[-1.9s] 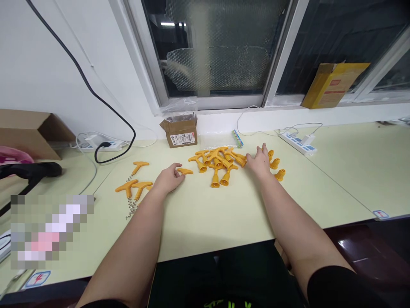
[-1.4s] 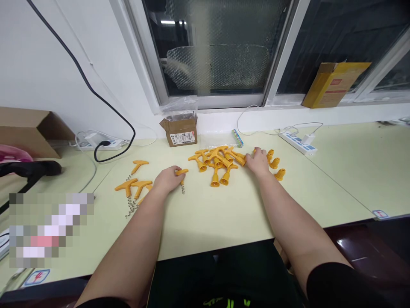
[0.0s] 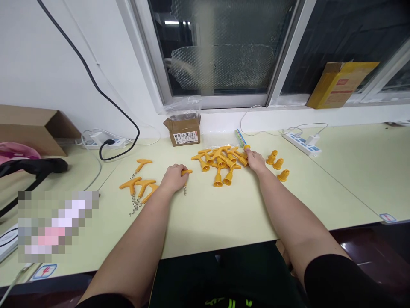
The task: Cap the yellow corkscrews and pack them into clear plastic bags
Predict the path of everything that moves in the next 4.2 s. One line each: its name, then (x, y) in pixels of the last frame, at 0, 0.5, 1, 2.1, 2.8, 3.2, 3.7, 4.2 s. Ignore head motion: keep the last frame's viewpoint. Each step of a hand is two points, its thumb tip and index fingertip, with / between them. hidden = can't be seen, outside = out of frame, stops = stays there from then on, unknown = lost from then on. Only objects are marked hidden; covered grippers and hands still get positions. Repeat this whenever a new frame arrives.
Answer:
yellow T-handle corkscrew: (186, 175) (187, 166) (195, 170) (200, 172) (204, 178) (200, 173) (200, 172) (197, 171)
yellow plastic cap: (247, 149) (252, 147) (230, 165) (223, 171) (225, 180) (220, 173) (222, 174) (204, 186)
left hand: (186, 173)/(187, 171) (188, 162)/(187, 161) (198, 163)/(194, 164) (215, 175)/(201, 170) (216, 185)/(208, 180) (214, 177)/(199, 174) (214, 176)/(201, 166) (205, 171)/(198, 166)
right hand: (247, 149)/(244, 151) (253, 146)/(255, 149) (227, 169)/(231, 162) (218, 175)/(220, 172) (217, 176)/(217, 183) (217, 176)/(218, 170) (219, 168)/(218, 173) (223, 164)/(226, 166)

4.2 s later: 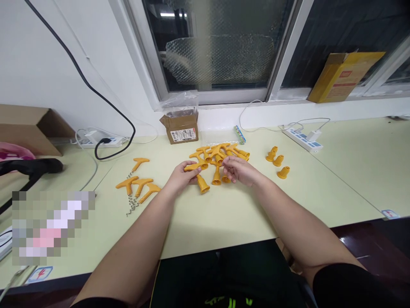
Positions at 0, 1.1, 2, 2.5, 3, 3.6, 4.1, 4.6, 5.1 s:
yellow T-handle corkscrew: (139, 163) (139, 163) (176, 169) (177, 171) (176, 171) (184, 165) (191, 166) stops
yellow plastic cap: (274, 151) hidden hidden (266, 150) (265, 150) (235, 156) (224, 167) (224, 164) (225, 164)
left hand: (204, 169)/(196, 164) (159, 169)/(146, 166) (179, 174)/(175, 164) (181, 171)/(178, 169) (180, 170)/(179, 169) (187, 161)/(187, 165) (197, 162)/(192, 166) stops
right hand: (221, 161)/(225, 164) (257, 153)/(266, 147) (263, 153)/(265, 150) (264, 153)/(265, 150) (264, 152)/(264, 147) (234, 161)/(234, 152) (227, 173)/(222, 166) (223, 170)/(222, 163) (224, 170)/(223, 163)

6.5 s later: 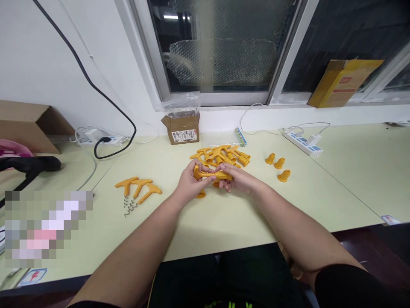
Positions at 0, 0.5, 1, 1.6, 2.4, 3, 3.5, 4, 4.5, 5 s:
yellow T-handle corkscrew: (200, 174) (195, 169) (196, 169) (195, 168) (195, 173) (198, 174) (199, 175) (202, 180) (202, 184) (235, 163)
yellow plastic cap: (224, 175) (218, 168) (219, 170) (217, 167) (220, 168) (220, 170) (222, 172) (224, 185) (226, 199) (235, 179)
left hand: (216, 177)/(200, 172) (210, 171)/(194, 167) (212, 172)/(196, 168) (211, 171)/(195, 167) (214, 174)/(196, 173) (214, 175)/(199, 175) (215, 178)/(201, 178) (217, 182)/(206, 182) (214, 182)/(208, 180) (201, 167)/(195, 162)
right hand: (218, 166)/(217, 172) (221, 168)/(222, 167) (221, 166)/(220, 164) (219, 168)/(219, 164) (219, 170)/(222, 166) (219, 167)/(222, 169) (216, 176)/(218, 172) (217, 177)/(218, 183) (211, 194)/(211, 196) (231, 171)/(234, 171)

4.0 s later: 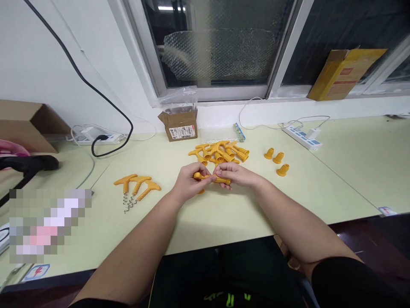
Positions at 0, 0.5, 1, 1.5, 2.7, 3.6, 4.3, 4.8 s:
yellow T-handle corkscrew: (200, 176) (200, 180) (233, 159) (240, 155) (240, 156) (246, 149) (234, 158) (234, 158)
yellow plastic cap: (222, 181) (224, 194) (233, 174) (239, 164) (235, 165) (241, 161) (242, 169) (242, 169)
yellow T-handle corkscrew: (151, 187) (151, 187) (151, 187) (151, 187) (156, 187) (185, 161) stops
left hand: (215, 178)/(204, 178) (212, 178)/(206, 176) (198, 163)/(193, 159) (194, 165)/(192, 163) (152, 195)/(160, 184) (188, 162)/(190, 155) (191, 164)/(190, 158) (191, 161)/(192, 160)
right hand: (215, 173)/(216, 179) (209, 190)/(210, 192) (229, 167)/(232, 167) (237, 164)/(239, 162) (239, 166)/(238, 163) (240, 156)/(240, 155) (249, 150)/(252, 150) (260, 152)/(266, 152)

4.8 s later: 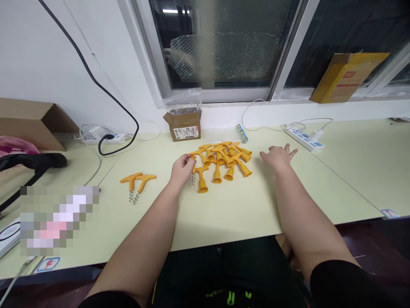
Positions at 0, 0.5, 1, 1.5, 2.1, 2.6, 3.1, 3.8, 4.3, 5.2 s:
yellow T-handle corkscrew: (192, 161) (187, 160) (188, 161) (198, 164) (204, 164) (203, 165) (205, 166) (203, 166) (203, 165) (208, 168)
yellow plastic cap: hidden (267, 155) (246, 156) (234, 159) (227, 163) (226, 164) (227, 167) (227, 166) (227, 166) (230, 169)
left hand: (195, 161)/(196, 160) (186, 152)/(189, 157) (195, 152)/(191, 158) (207, 159)/(202, 161) (213, 165)/(206, 161) (217, 169)/(205, 164) (222, 171)/(206, 165) (219, 168)/(203, 164) (219, 170)/(204, 164) (224, 175)/(208, 169)
right hand: (263, 153)/(269, 153) (268, 158)/(266, 154) (240, 158)/(239, 148) (233, 163)/(229, 158) (226, 167)/(227, 160) (221, 171)/(222, 163) (222, 160)/(223, 163) (226, 154)/(224, 167) (225, 154)/(229, 171) (223, 163)/(227, 167)

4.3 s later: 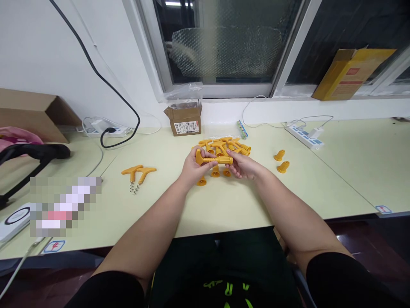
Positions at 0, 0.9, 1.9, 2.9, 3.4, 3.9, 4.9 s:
yellow T-handle corkscrew: (202, 158) (206, 162) (179, 154) (191, 152) stops
yellow plastic cap: (225, 160) (228, 163) (180, 167) (186, 163) stops
yellow T-handle corkscrew: (145, 172) (145, 172) (145, 172) (149, 168) (151, 166) (170, 156) (198, 152)
yellow plastic cap: (279, 156) (279, 156) (279, 156) (275, 157) (274, 158) (272, 144) (232, 155)
left hand: (217, 163)/(203, 158) (221, 168)/(207, 163) (183, 156)/(172, 151) (164, 169)/(162, 162) (163, 172)/(166, 163) (173, 156)/(171, 150) (202, 150)/(197, 154)
right hand: (224, 148)/(227, 165) (222, 157)/(225, 161) (226, 156)/(228, 155) (270, 150)/(274, 147) (276, 157)/(274, 151) (275, 140)/(275, 136) (228, 161)/(226, 154)

